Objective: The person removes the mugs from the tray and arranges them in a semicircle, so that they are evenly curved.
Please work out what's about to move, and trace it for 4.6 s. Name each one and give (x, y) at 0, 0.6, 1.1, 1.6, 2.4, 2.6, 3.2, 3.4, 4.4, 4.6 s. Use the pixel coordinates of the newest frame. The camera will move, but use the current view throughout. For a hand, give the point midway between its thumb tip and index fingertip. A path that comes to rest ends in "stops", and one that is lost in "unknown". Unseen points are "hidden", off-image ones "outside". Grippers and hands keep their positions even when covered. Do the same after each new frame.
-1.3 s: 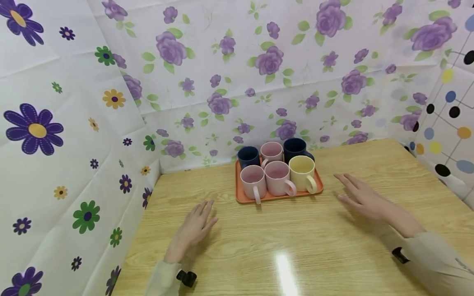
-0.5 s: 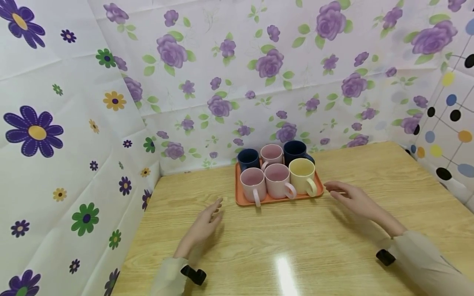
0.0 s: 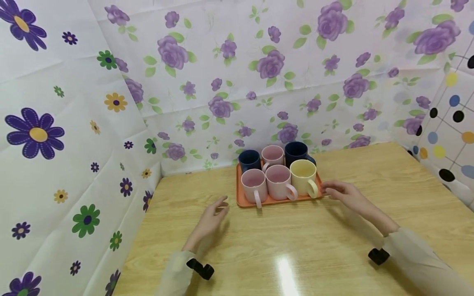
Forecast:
yellow mug: (304, 177) (304, 177) (304, 177) (304, 177) (305, 178) (305, 178) (307, 178) (307, 179) (308, 196) (297, 207)
left hand: (225, 200) (232, 197) stops
right hand: (318, 186) (313, 186) (308, 186) (307, 186) (308, 186) (310, 186) (314, 186) (315, 186) (326, 204) (316, 212)

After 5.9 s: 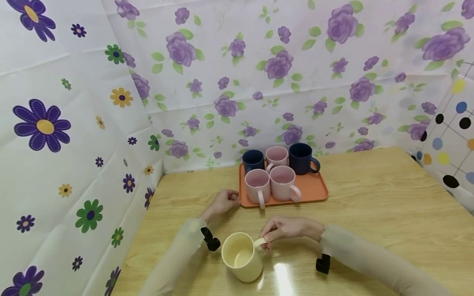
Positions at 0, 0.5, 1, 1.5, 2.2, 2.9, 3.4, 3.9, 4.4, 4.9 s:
yellow mug: (241, 257) (230, 267) (228, 276) (219, 279) (214, 281) stops
right hand: (261, 243) (250, 250) (247, 256) (235, 253) (230, 258) (260, 203) (256, 198) stops

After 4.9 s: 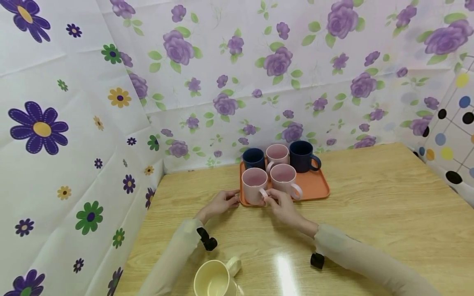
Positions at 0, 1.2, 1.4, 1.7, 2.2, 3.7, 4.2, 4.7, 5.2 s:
pink mug: (255, 186) (247, 230) (245, 235) (241, 236) stops
pink mug: (284, 180) (284, 180) (284, 180) (284, 180) (284, 180) (285, 181) (281, 197) (281, 209) (280, 209)
right hand: (260, 197) (267, 228) (263, 232) (259, 231) (258, 222) (292, 188) (294, 202) (294, 212) (293, 214)

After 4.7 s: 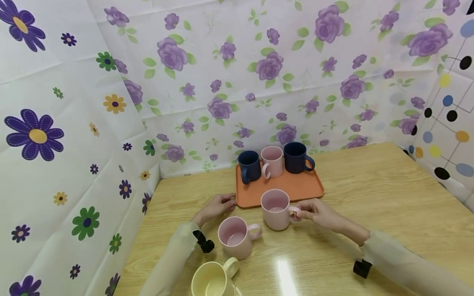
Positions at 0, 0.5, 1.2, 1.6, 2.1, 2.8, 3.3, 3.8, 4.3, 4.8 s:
navy blue mug: (295, 157) (295, 157) (295, 157) (295, 157) (295, 157) (296, 158) (297, 159) (300, 158) (303, 170) (308, 181)
right hand: (289, 212) (288, 214) (291, 214) (302, 184) (310, 163) (304, 162) (301, 163) (305, 164) (311, 178) (320, 189)

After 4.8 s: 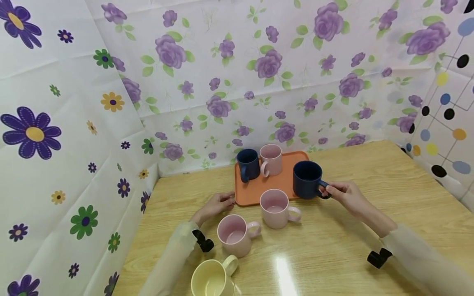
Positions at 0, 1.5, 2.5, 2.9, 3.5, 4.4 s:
navy blue mug: (307, 179) (330, 207) stops
right hand: (318, 187) (346, 213) (344, 215) (345, 215) (346, 215) (336, 171)

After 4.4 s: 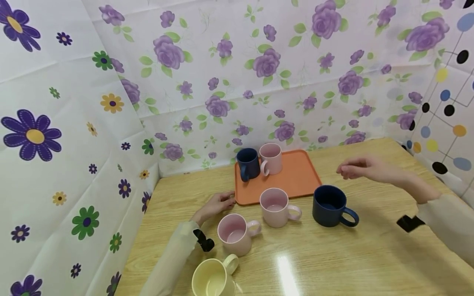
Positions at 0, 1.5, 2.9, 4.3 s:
pink mug: (271, 159) (270, 155) hidden (317, 143)
right hand: (335, 170) (259, 167) unknown

